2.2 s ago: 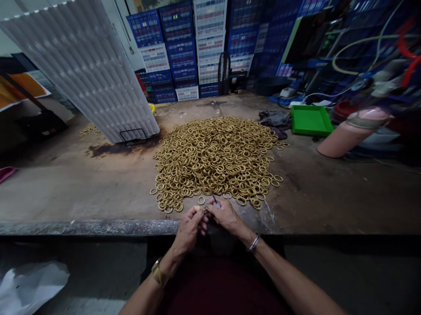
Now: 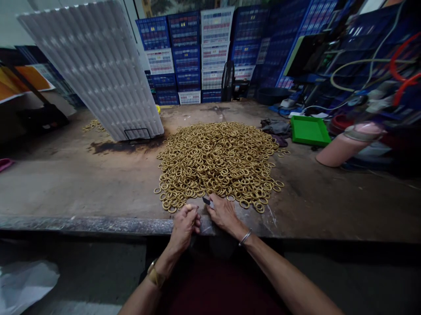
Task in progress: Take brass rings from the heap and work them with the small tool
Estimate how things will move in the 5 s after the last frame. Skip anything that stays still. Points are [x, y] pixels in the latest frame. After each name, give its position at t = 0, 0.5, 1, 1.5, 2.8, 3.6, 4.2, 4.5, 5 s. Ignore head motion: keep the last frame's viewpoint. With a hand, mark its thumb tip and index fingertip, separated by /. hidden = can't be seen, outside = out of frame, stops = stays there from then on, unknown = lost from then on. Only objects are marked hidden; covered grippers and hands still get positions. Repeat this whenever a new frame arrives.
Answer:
small grey-handled blade tool: [209, 202] [214, 207] [217, 202] [218, 203] [211, 193] [217, 200] [216, 202] [217, 201] [211, 212]
brass ring: hidden [205, 212] [206, 210] [207, 211] [195, 225] hidden hidden hidden hidden
left hand: [199, 208]/[198, 208] [207, 209]/[204, 216] [207, 208]/[207, 213] [206, 209]/[205, 216] [199, 210]/[201, 213] [208, 210]/[210, 205] [208, 208]/[207, 213] [205, 207]/[206, 216] [206, 208]/[205, 217]
right hand: [209, 206]/[208, 202] [207, 207]/[207, 210] [208, 204]/[209, 208] [209, 205]/[209, 209] [213, 196]/[213, 192] [209, 207]/[212, 208] [207, 204]/[210, 210] [209, 203]/[209, 209] [212, 216]/[208, 218]

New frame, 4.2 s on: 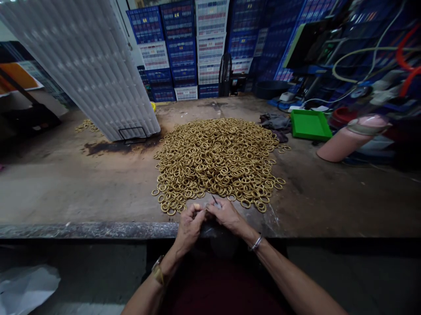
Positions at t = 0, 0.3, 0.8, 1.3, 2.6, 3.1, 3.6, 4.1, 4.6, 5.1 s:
small grey-handled blade tool: [216, 203] [217, 202] [211, 213] [215, 204] [219, 201] [217, 206] [218, 206] [216, 207] [210, 215] [209, 215]
brass ring: [206, 211] [205, 212] [205, 213] [191, 214] hidden hidden hidden hidden hidden hidden
left hand: [208, 210]/[207, 216] [205, 210]/[206, 219] [206, 211]/[205, 220] [189, 209]/[191, 215] [206, 215]/[209, 209] [204, 212]/[207, 215] [206, 212]/[203, 219] [203, 212]/[203, 220] stops
right hand: [207, 206]/[210, 212] [209, 205]/[209, 211] [212, 217]/[208, 220] [212, 205]/[211, 202] [209, 205]/[211, 206] [207, 206]/[208, 201] [207, 206]/[206, 210] [208, 206]/[208, 212] [211, 217]/[207, 219] [211, 219]/[208, 222]

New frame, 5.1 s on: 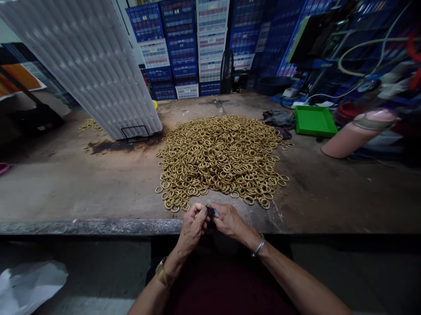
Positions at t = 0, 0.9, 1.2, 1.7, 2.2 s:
small grey-handled blade tool: [213, 212] [215, 203] stops
left hand: [207, 207]/[206, 215] [202, 209]/[201, 218] [203, 211]/[199, 214] [205, 212]/[205, 216] [204, 215]/[206, 221]
right hand: [215, 216]/[212, 219] [205, 209]/[208, 216] [209, 208]/[209, 210] [206, 207]/[210, 213] [206, 211]/[209, 213]

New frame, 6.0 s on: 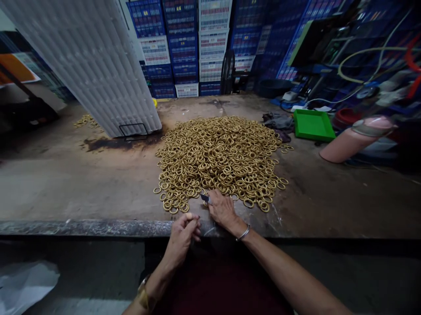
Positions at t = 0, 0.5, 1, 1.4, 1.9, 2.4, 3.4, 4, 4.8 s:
small grey-handled blade tool: [206, 199] [221, 200] [219, 204] [219, 200] [217, 203] [216, 201] [212, 200] stops
brass ring: hidden hidden hidden hidden [207, 204] [207, 204] [207, 204] [205, 207] [201, 211]
left hand: [199, 218]/[200, 217] [208, 204]/[206, 196] [206, 206]/[206, 208] [207, 210]/[207, 203] [207, 211]/[208, 210] [206, 214]/[205, 218] [203, 218]/[203, 222] [194, 208]/[194, 214] [201, 210]/[201, 216]
right hand: [212, 202]/[209, 198] [213, 201]/[213, 203] [210, 205]/[210, 206] [209, 204]/[209, 203] [206, 206]/[208, 209] [206, 204]/[208, 210] [211, 204]/[207, 198] [208, 205]/[209, 205] [204, 205]/[203, 211]

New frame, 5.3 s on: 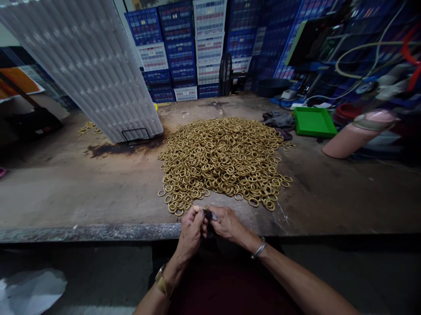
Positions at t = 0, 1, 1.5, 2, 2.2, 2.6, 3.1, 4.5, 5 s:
small grey-handled blade tool: [210, 215] [203, 190] [220, 197] [220, 208] [213, 214] [220, 202] [216, 204] [206, 190] [210, 194]
brass ring: [203, 213] [194, 226] hidden hidden hidden hidden hidden hidden hidden
brass ring: hidden hidden [205, 206] [205, 211] [203, 213] [206, 212] [207, 214] [197, 229] [194, 231]
left hand: [204, 209]/[204, 215] [194, 213]/[197, 219] [201, 207]/[201, 203] [204, 208]/[201, 213] [204, 208]/[202, 215] [207, 212]/[207, 209] [208, 214]/[208, 217] [199, 214]/[200, 221] [198, 214]/[197, 216]
right hand: [212, 219]/[208, 221] [205, 194]/[204, 192] [210, 203]/[213, 206] [210, 208]/[208, 204] [207, 215]/[205, 214] [208, 206]/[211, 210] [206, 208]/[211, 212] [206, 193]/[209, 191] [209, 197]/[208, 195]

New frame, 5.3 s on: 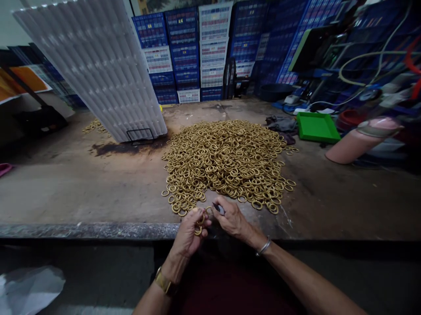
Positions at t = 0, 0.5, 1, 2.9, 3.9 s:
small grey-handled blade tool: [219, 208] [219, 210] [221, 207] [205, 193] [231, 203]
left hand: [204, 210]/[203, 211] [209, 211]/[209, 219] [208, 212]/[207, 219] [225, 248]/[223, 246] [225, 212]/[223, 217]
right hand: [214, 209]/[213, 209] [210, 210]/[213, 215] [214, 208]/[212, 212] [203, 194]/[202, 192] [221, 205]/[221, 210]

